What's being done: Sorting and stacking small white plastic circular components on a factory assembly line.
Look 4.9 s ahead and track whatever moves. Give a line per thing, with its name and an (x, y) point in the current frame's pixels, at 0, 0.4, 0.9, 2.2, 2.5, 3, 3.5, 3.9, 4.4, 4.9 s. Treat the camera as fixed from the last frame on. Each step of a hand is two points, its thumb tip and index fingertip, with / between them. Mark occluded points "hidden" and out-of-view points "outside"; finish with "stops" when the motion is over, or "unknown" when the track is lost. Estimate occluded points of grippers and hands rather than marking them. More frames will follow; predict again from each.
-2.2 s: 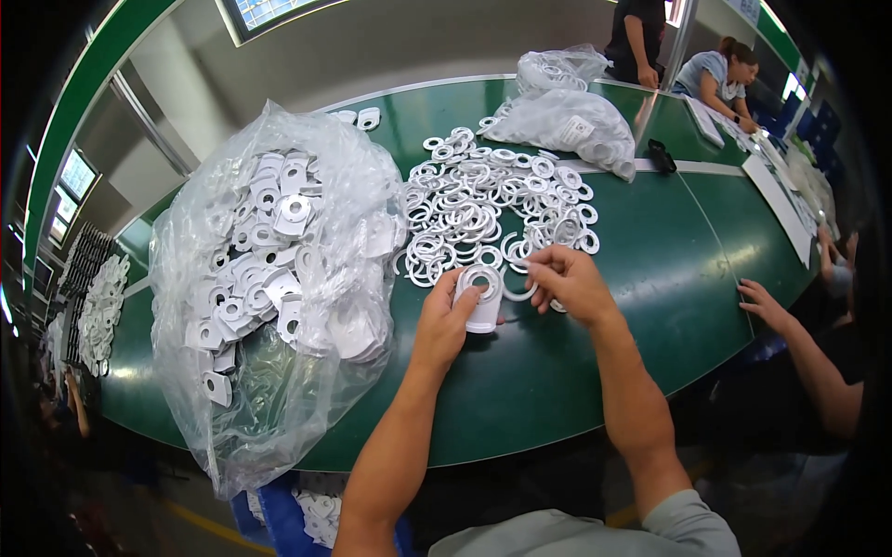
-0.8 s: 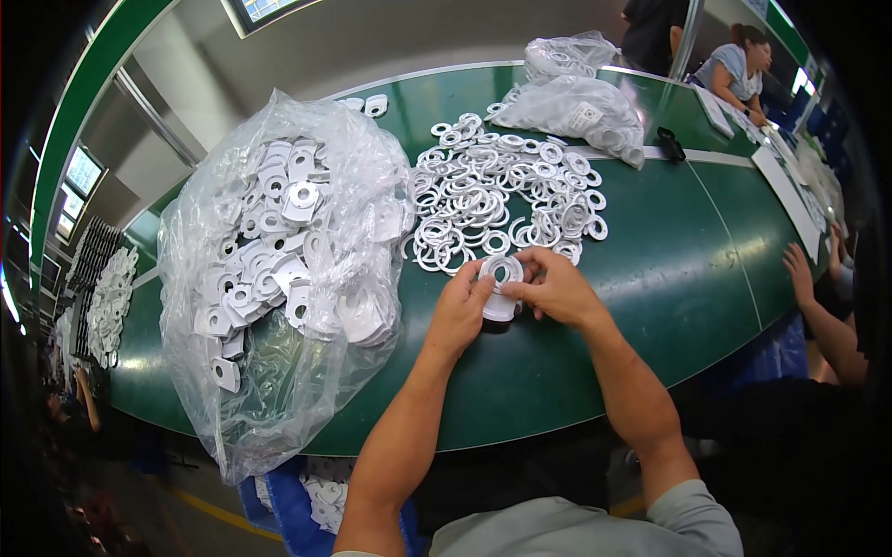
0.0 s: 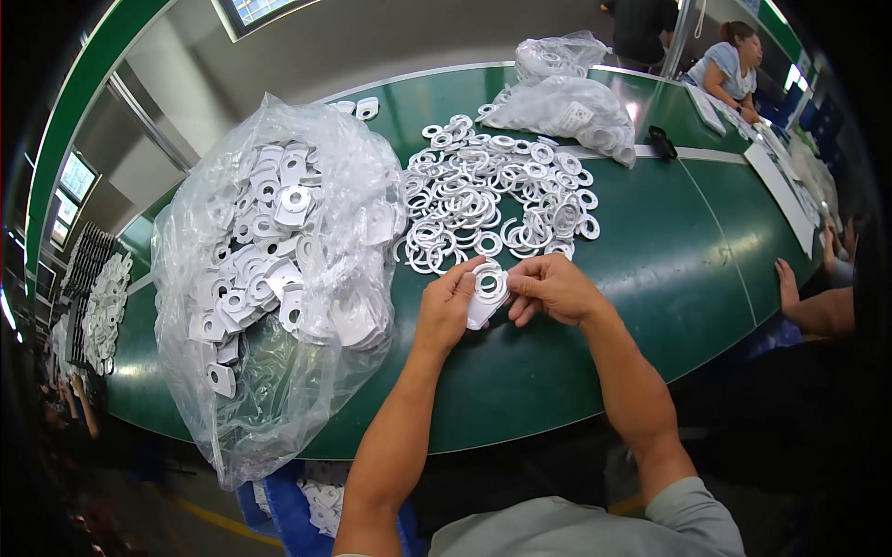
white plastic plate with hole: (222, 379) (222, 379) (222, 379) (201, 345) (444, 291) (490, 290) (436, 269) (438, 278) (479, 288) (486, 292)
white plastic washer: hidden hidden hidden (561, 281) (559, 283) (511, 280) (427, 255) (434, 262) (479, 270) (487, 278)
thin white split ring: hidden hidden hidden (485, 273) (485, 273) (486, 272) (487, 272) (515, 251) (491, 267) (488, 276)
left hand: (472, 271)/(483, 258) (470, 270)/(477, 265) (483, 278)/(487, 284) (218, 374)/(207, 358) (418, 298)/(407, 265) (484, 287)/(482, 275) (423, 258)/(431, 252) (427, 259)/(439, 256) (459, 266)/(475, 271) (470, 272)/(487, 277)
right hand: (511, 278)/(504, 287) (504, 281)/(500, 281) (505, 279)/(507, 270) (579, 207)/(573, 222) (564, 274)/(573, 272) (522, 273)/(532, 271) (500, 278)/(505, 268) (508, 259)/(509, 253) (513, 256)/(507, 260) (506, 267)/(507, 272)

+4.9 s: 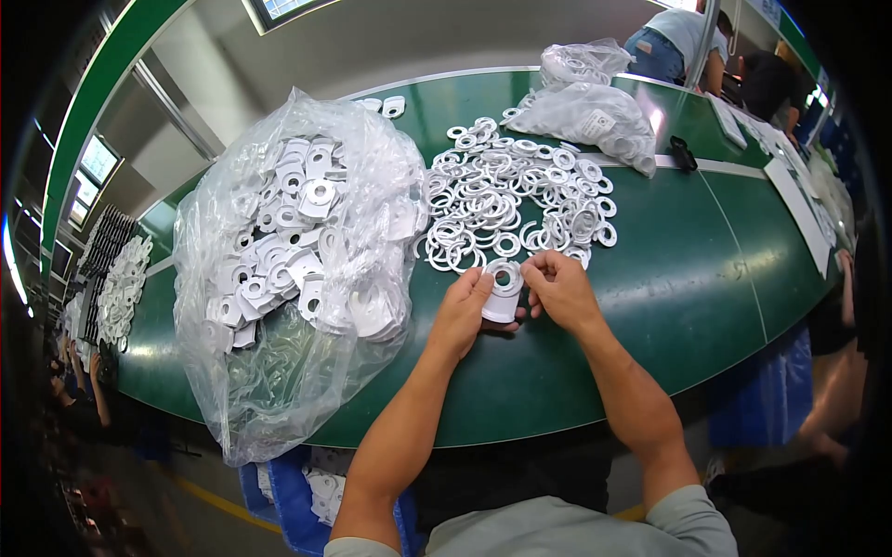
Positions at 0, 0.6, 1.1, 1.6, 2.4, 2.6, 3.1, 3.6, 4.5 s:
white plastic plate with hole: (502, 291) (493, 291) (492, 293) (486, 293) (486, 305) (487, 304) (494, 271) (480, 275) (492, 279)
thin white split ring: (505, 276) (493, 281) (492, 288) (486, 278) (492, 293) (493, 293) (509, 268) (495, 272) (506, 277)
left hand: (487, 271)/(504, 277) (489, 288)/(489, 278) (491, 294)/(495, 281) (479, 292)/(479, 261) (480, 291)/(486, 265) (482, 292)/(486, 266) (499, 287)/(478, 251) (482, 280)/(469, 257) (502, 296)/(481, 253)
right hand: (522, 269)/(523, 273) (492, 297)/(506, 277) (492, 303)/(506, 279) (493, 299)/(502, 288) (509, 292)/(503, 299) (506, 297)/(505, 300) (516, 283)/(513, 282) (515, 287)/(516, 270) (521, 287)/(524, 265)

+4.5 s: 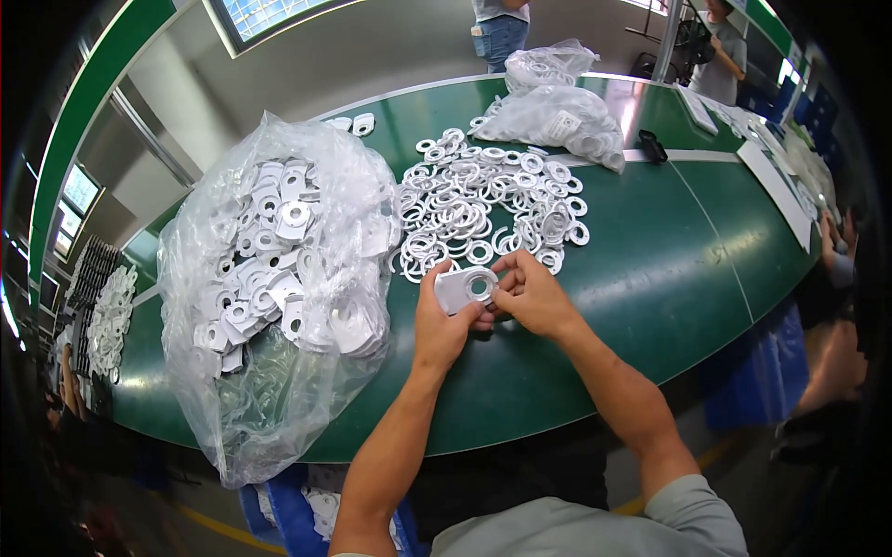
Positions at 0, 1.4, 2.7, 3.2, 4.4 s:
white plastic plate with hole: (467, 288) (340, 484) hidden hidden hidden
white plastic plate with hole: (294, 322) (294, 322) (436, 297) (465, 305) (448, 291)
white plastic washer: hidden hidden (538, 267) (495, 271) (441, 276)
left hand: (479, 304)/(454, 264) (321, 447)/(324, 438) (420, 280)/(420, 277) (460, 309)/(446, 255) (443, 277)/(443, 269)
right hand: (497, 294)/(498, 272) (535, 239)/(532, 252) (538, 280)/(546, 266) (512, 261)/(510, 265) (557, 223)/(564, 220)

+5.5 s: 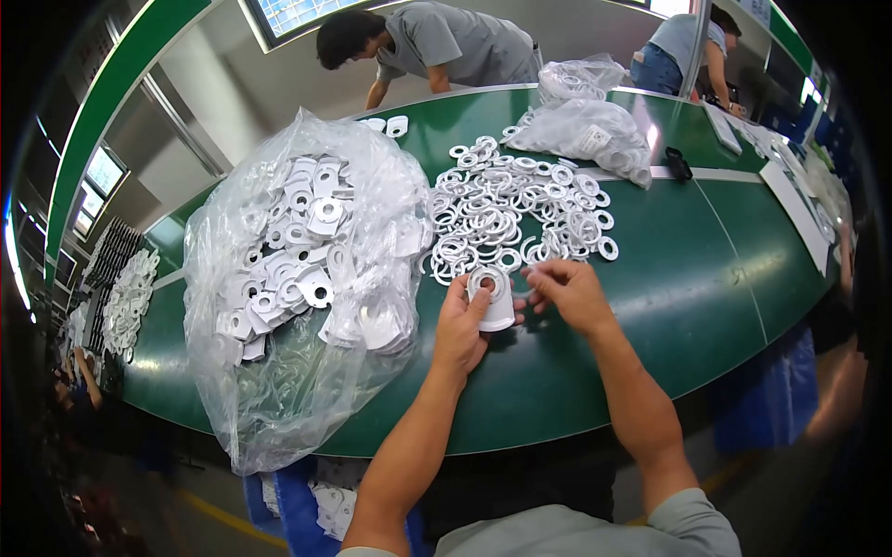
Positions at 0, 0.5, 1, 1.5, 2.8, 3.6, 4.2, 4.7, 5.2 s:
white plastic plate with hole: (492, 299) (505, 308) (508, 308) (506, 306) (497, 318) (499, 319) (506, 323) (344, 469) hidden
white plastic washer: (486, 284) (505, 294) (509, 296) (507, 293) (503, 305) (505, 307) (511, 312) (349, 463) hidden
thin white split ring: (520, 283) (515, 290) (509, 292) (508, 290) (503, 303) (505, 306) (511, 311) hidden hidden
left hand: (485, 285)/(487, 275) (479, 282)/(504, 286) (488, 287)/(511, 286) (493, 293)/(504, 284) (489, 293)/(501, 286) (499, 302)/(501, 297) (501, 299)/(504, 304) (332, 444)/(338, 440) (317, 298)/(304, 267)
right hand: (531, 276)/(528, 276) (529, 274)/(527, 277) (521, 282)/(524, 287) (513, 294)/(524, 284) (517, 300)/(520, 309) (509, 295)/(507, 279) (514, 288)/(521, 299) (537, 262)/(539, 280) (560, 246)/(562, 263)

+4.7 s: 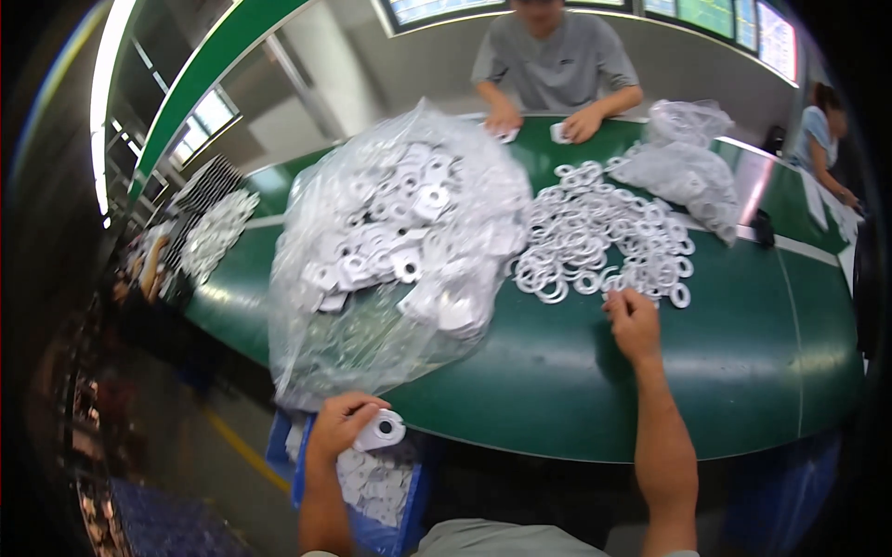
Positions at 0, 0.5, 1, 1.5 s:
white plastic plate with hole: (407, 265) (403, 271) (406, 244) (563, 303)
left hand: (377, 405)/(384, 404) (404, 276)/(400, 246) (406, 263)/(396, 257) (570, 327)/(558, 279)
right hand: (610, 293)/(608, 311) (633, 282)/(632, 300) (657, 275)/(656, 286) (591, 298)/(598, 293)

